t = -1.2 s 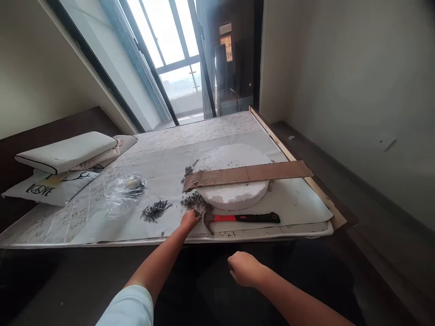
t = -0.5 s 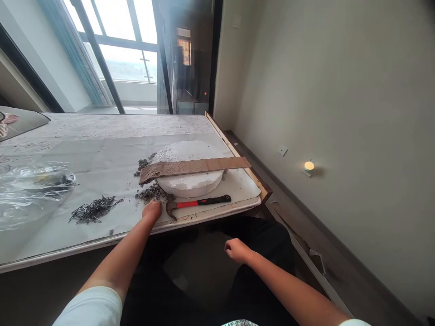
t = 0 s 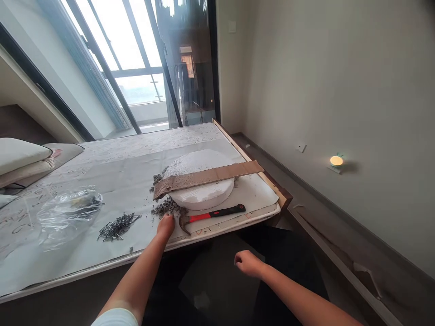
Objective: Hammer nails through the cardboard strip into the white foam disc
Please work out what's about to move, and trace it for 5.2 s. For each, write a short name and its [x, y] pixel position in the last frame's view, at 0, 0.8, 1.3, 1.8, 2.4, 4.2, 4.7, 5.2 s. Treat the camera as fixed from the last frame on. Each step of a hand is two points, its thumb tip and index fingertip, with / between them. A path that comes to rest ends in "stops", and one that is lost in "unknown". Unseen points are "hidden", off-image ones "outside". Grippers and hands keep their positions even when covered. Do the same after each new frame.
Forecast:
claw hammer with red and black handle: [210, 215] [210, 215] [210, 215] [209, 216] [206, 223] hidden hidden [224, 195]
small dark metal nail: hidden hidden [164, 217] [163, 225] [156, 222] [186, 181] stops
right hand: [240, 265]/[235, 267] [240, 269]/[236, 274] [236, 220]/[231, 217] [234, 217]/[226, 212] [233, 231]/[228, 230] unknown

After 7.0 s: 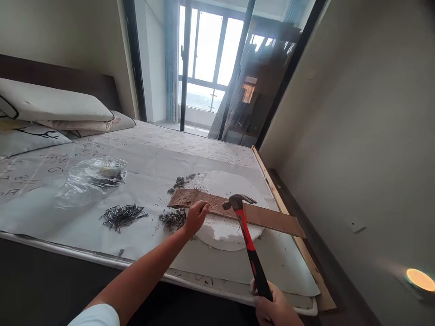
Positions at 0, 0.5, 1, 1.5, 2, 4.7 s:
claw hammer with red and black handle: [251, 247] [246, 276] [241, 307] [242, 306] [242, 306] hidden
left hand: [207, 206]/[209, 208] [176, 237]/[174, 239] [175, 240]/[174, 240] [168, 235]/[168, 236] [172, 237]/[170, 239] [222, 201]/[221, 203]

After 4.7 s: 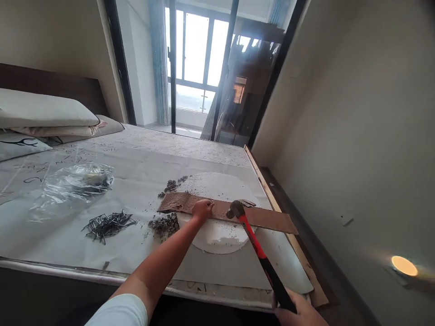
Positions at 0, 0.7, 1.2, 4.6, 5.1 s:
claw hammer with red and black handle: hidden [241, 217] [230, 226] hidden hidden

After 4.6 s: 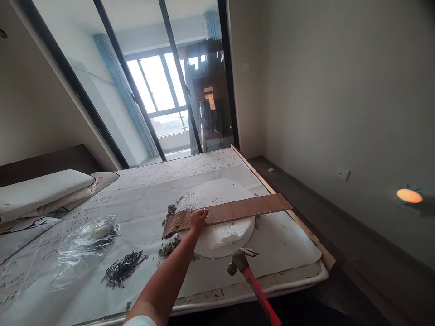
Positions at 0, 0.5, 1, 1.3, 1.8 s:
claw hammer with red and black handle: hidden hidden [254, 239] [223, 219] [218, 227]

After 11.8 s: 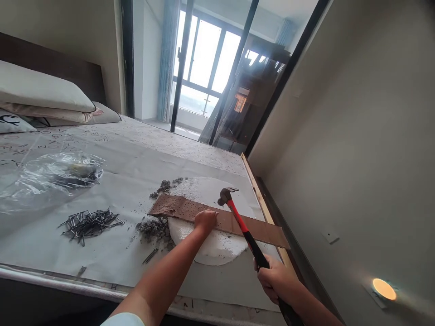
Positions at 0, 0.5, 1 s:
left hand: [218, 212]/[213, 218] [217, 212]/[214, 218] [214, 214]/[216, 209]

